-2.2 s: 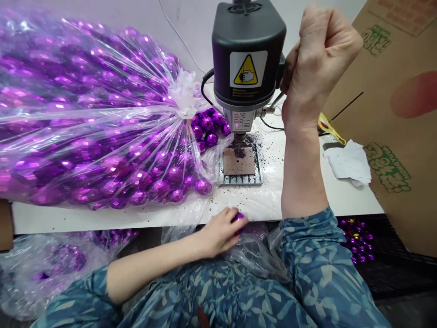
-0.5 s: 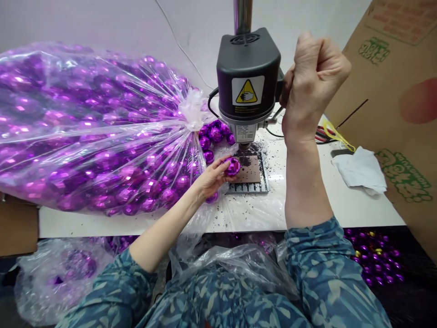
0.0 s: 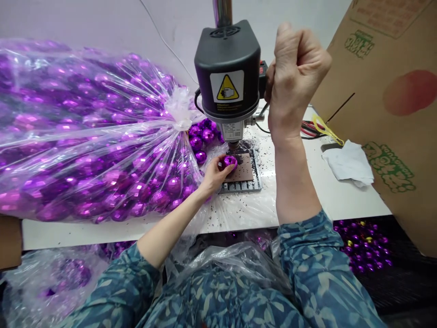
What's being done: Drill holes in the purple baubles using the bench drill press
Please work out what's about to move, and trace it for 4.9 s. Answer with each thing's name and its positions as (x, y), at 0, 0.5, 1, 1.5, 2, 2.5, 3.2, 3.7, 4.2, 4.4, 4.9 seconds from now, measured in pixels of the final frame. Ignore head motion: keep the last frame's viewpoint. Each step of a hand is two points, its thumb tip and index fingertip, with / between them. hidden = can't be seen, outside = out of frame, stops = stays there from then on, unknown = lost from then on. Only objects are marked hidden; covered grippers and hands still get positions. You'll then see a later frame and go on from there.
drill press feed lever: (269, 95) (268, 98) (267, 122) (264, 128) (263, 130) (263, 115) (264, 111) (265, 113) (267, 114) (266, 114) (266, 117)
purple bauble: (229, 164) (236, 163) (236, 163) (237, 163) (236, 163) (243, 218) hidden hidden hidden hidden hidden
purple bauble: hidden hidden hidden hidden hidden hidden (204, 145) (227, 173) (230, 162) (233, 162) (236, 163)
left hand: (234, 165)/(228, 156) (241, 169)/(234, 155) (241, 170)/(232, 158) (241, 170)/(232, 158) (241, 170)/(233, 158) (244, 224)/(245, 209) (207, 155)/(216, 143) (230, 174)/(222, 163) (230, 160)/(226, 155) (235, 164)/(230, 156) (242, 169)/(233, 157)
right hand: (286, 16)/(290, 68) outside/(290, 73) (289, 88)/(287, 130) (281, 122)/(285, 147) (277, 134)/(283, 154) (289, 56)/(288, 92) (291, 54)/(286, 99) (295, 57)/(285, 101) (302, 64)/(288, 103) (296, 66)/(288, 104) (295, 76)/(289, 117)

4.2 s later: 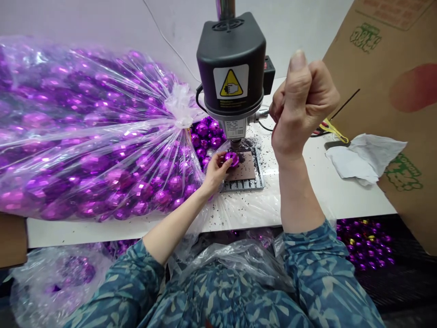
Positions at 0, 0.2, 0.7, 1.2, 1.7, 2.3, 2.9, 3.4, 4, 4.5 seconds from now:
drill press feed lever: (272, 110) (271, 110) (271, 114) (268, 124) (269, 128) (269, 111) (268, 108) (269, 109) stops
purple bauble: (231, 160) (235, 160) (238, 162) (238, 162) (238, 161) (237, 233) hidden hidden hidden hidden
purple bauble: hidden hidden hidden hidden hidden hidden (203, 158) (204, 147) (228, 162) (233, 161)
left hand: (232, 159)/(228, 154) (237, 163)/(232, 154) (244, 168)/(235, 156) (243, 168)/(234, 157) (243, 168)/(234, 158) (241, 235)/(241, 222) (206, 167)/(213, 158) (211, 156)/(213, 142) (229, 158)/(228, 156) (236, 160)/(232, 152)
right hand: (312, 56)/(294, 99) (305, 58)/(293, 100) (304, 69)/(294, 113) (289, 118)/(283, 143) (281, 133)/(284, 153) (313, 44)/(296, 89) (309, 36)/(293, 92) (312, 41)/(295, 95) (306, 46)/(293, 100) (308, 50)/(294, 103)

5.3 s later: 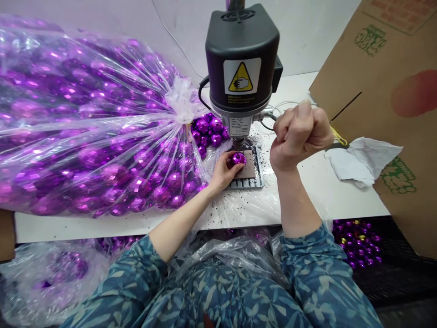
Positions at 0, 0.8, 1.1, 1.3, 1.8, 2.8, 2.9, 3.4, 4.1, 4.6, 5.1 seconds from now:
drill press feed lever: (275, 121) (278, 112) (275, 111) (276, 109) (278, 107) (281, 110) (280, 109) (279, 112) (275, 124) (277, 122) (279, 111)
purple bauble: (238, 160) (236, 161) (230, 235) (227, 234) hidden hidden hidden hidden hidden hidden hidden
purple bauble: hidden hidden hidden hidden (202, 146) (234, 159) (234, 160) (238, 160) (238, 160) (238, 159) hidden
left hand: (243, 164)/(237, 153) (241, 163)/(234, 155) (233, 243)/(234, 230) (227, 241)/(233, 231) (206, 152)/(210, 149) (238, 166)/(231, 152) (238, 167)/(232, 152) (243, 165)/(234, 154) (244, 165)/(234, 155) (244, 165)/(235, 155) (233, 255)/(237, 246)
right hand: (306, 104)/(295, 138) (320, 45)/(300, 105) (316, 49)/(305, 91) (333, 40)/(306, 93) (325, 41)/(301, 96) (337, 53)/(304, 99) (337, 53)/(304, 100) (324, 65)/(303, 111) (295, 125)/(287, 148) (302, 108)/(292, 139) (329, 43)/(304, 93)

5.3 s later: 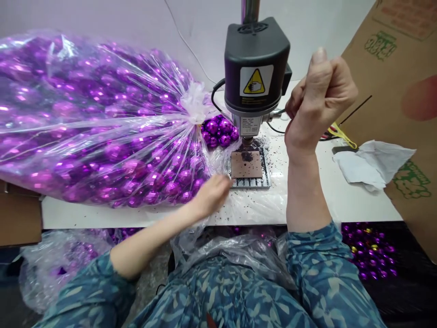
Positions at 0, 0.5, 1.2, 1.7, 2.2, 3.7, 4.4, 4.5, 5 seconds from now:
purple bauble: hidden (226, 136) (239, 164) (244, 162) (246, 161) (243, 195) hidden hidden hidden
purple bauble: hidden hidden hidden hidden hidden hidden (209, 134) (208, 133) (242, 172)
left hand: (226, 188)/(236, 186) (229, 144)/(229, 130) (241, 170)/(241, 156) (246, 168)/(241, 155) (251, 166)/(243, 155) (249, 200)/(245, 189) (211, 141)/(215, 135) (212, 143)/(215, 134) (246, 182)/(247, 165)
right hand: (332, 51)/(312, 98) (328, 58)/(307, 103) (339, 61)/(310, 104) (337, 60)/(312, 105) (338, 68)/(312, 108) (323, 51)/(312, 93) (330, 51)/(311, 98) (330, 54)/(310, 100) (343, 58)/(311, 103)

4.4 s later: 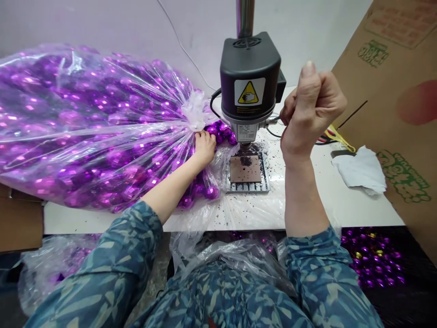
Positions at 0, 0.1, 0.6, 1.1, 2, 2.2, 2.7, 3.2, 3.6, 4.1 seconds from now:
drill press feed lever: (282, 117) (282, 115) (283, 118) (287, 117) (284, 121) (281, 127) (278, 133) (280, 114) stops
purple bauble: (208, 138) (207, 138) (241, 176) (237, 164) (244, 165) (244, 165) (245, 164) (244, 195) hidden hidden
left hand: (210, 146)/(214, 140) (211, 147)/(214, 138) (244, 186)/(245, 169) (241, 170)/(237, 158) (250, 171)/(243, 159) (249, 171)/(242, 159) (250, 171)/(242, 160) (247, 204)/(245, 193) (238, 209)/(233, 211) (221, 163)/(223, 157)
right hand: (315, 64)/(302, 105) (316, 66)/(302, 107) (327, 71)/(303, 110) (320, 76)/(301, 114) (314, 84)/(302, 121) (306, 103)/(301, 137) (292, 137)/(291, 158) (322, 55)/(303, 98) (317, 59)/(304, 101) (313, 62)/(301, 105)

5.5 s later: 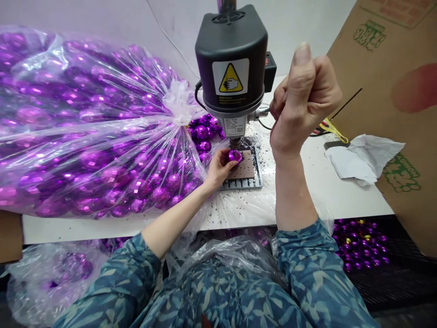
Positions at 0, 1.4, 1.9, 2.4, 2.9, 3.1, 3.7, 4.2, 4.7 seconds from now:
drill press feed lever: (272, 108) (268, 123) (270, 117) (268, 110) (269, 107) (270, 109) stops
purple bauble: (235, 158) (238, 160) (237, 159) (222, 247) hidden hidden hidden hidden hidden
purple bauble: hidden hidden hidden hidden hidden (203, 144) (212, 145) (223, 167) (227, 166)
left hand: (237, 161)/(230, 151) (241, 168)/(233, 156) (240, 167)/(233, 156) (227, 257)/(232, 247) unknown
right hand: (323, 49)/(297, 99) (288, 121)/(285, 145) (296, 93)/(287, 132) (309, 49)/(293, 101) (303, 50)/(290, 103) (304, 50)/(289, 105) (306, 52)/(291, 107) (305, 59)/(292, 108) (309, 64)/(290, 110)

